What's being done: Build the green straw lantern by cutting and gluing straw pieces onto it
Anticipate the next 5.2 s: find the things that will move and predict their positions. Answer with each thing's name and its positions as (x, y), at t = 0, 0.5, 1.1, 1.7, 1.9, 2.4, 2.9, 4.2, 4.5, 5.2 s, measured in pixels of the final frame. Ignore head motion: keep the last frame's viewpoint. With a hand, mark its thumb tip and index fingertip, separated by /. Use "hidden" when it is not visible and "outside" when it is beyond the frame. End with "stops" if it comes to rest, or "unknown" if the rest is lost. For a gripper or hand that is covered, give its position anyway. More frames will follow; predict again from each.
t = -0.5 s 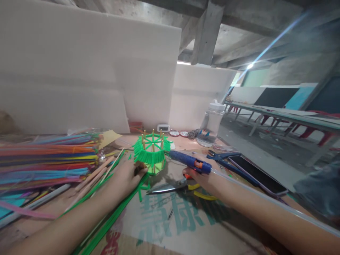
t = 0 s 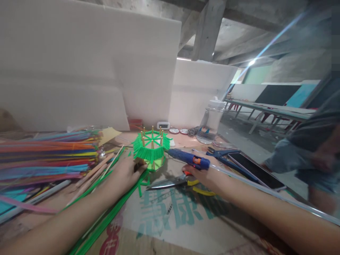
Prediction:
blue hot glue gun: hidden hidden (190, 157) (189, 157) (189, 156) (190, 157) (192, 159) (180, 126) (175, 133) (176, 135)
thin wooden skewers: (109, 168) (109, 168) (109, 168) (109, 168) (109, 168) (109, 168) (109, 168) (109, 168) (109, 168) (91, 192)
left hand: (146, 165)/(145, 167) (146, 165)/(143, 169) (146, 165)/(145, 168) (146, 165)/(145, 167) (146, 164)/(145, 167) (146, 165)/(145, 167) (146, 165)/(144, 167) (144, 164)/(145, 165) (140, 164)/(142, 165) (124, 166)/(115, 174)

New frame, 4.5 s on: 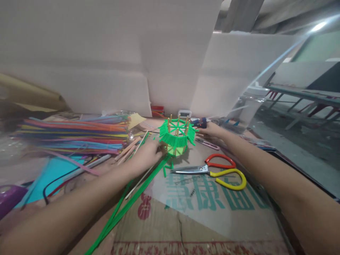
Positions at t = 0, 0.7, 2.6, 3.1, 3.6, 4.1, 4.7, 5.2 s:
thin wooden skewers: (134, 154) (129, 168) hidden (86, 166) stops
short green straw piece: hidden hidden hidden hidden (170, 163) (182, 166) (181, 167) (190, 152)
left hand: (164, 150)/(165, 151) (151, 150)/(143, 156) unknown
right hand: (195, 131)/(198, 130) (205, 152)/(204, 153) (204, 155)/(202, 156) (201, 159)/(202, 161) (174, 172)/(174, 171) (185, 166)/(185, 166) (186, 171)/(183, 170) (191, 156)/(190, 162)

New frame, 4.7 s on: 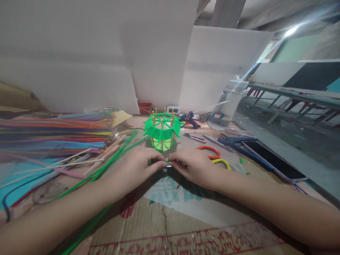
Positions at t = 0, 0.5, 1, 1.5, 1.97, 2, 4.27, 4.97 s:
short green straw piece: (167, 160) (175, 144) hidden hidden hidden hidden hidden hidden
left hand: (165, 163)/(163, 166) (160, 150)/(154, 157) (156, 146)/(156, 149) (157, 143)/(154, 145) (156, 144)/(157, 147) (157, 144)/(157, 147) (153, 144)/(150, 152) (153, 145)/(153, 151)
right hand: (172, 163)/(169, 162) (176, 147)/(176, 154) (175, 140)/(176, 145) (175, 135)/(177, 143) (176, 133)/(177, 141) (175, 133)/(177, 140) (172, 143)/(171, 135) (166, 143)/(171, 133)

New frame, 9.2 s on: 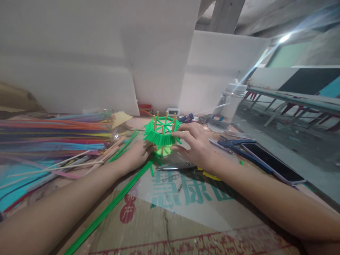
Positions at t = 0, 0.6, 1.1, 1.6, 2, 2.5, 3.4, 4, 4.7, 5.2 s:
left hand: (155, 146)/(151, 155) (155, 146)/(151, 154) (155, 146)/(150, 155) (155, 146)/(152, 154) (155, 146)/(151, 154) (156, 146)/(153, 153) (155, 146)/(153, 153) (151, 143)/(153, 143) unknown
right hand: (171, 146)/(172, 136) (174, 143)/(173, 135) (171, 144)/(172, 134) (170, 145)/(170, 134) (167, 149)/(169, 133) (168, 145)/(168, 134) (168, 147)/(169, 133) (181, 148)/(181, 139) (171, 143)/(171, 144) (169, 146)/(168, 137)

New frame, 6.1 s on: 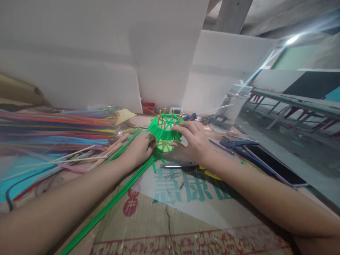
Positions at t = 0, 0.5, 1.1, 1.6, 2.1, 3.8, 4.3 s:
green straw lantern: (166, 130) (166, 130) (164, 130) (168, 132) (164, 134) (175, 132) (178, 133)
left hand: (156, 143)/(154, 146) (157, 143)/(154, 146) (152, 140)/(151, 142) (163, 145)/(165, 129) (162, 144)/(151, 123) unknown
right hand: (169, 143)/(172, 129) (167, 139)/(169, 130) (178, 144)/(182, 132) (179, 142)/(174, 141) (175, 146)/(172, 147) (189, 141)/(186, 145) (191, 139)/(190, 141)

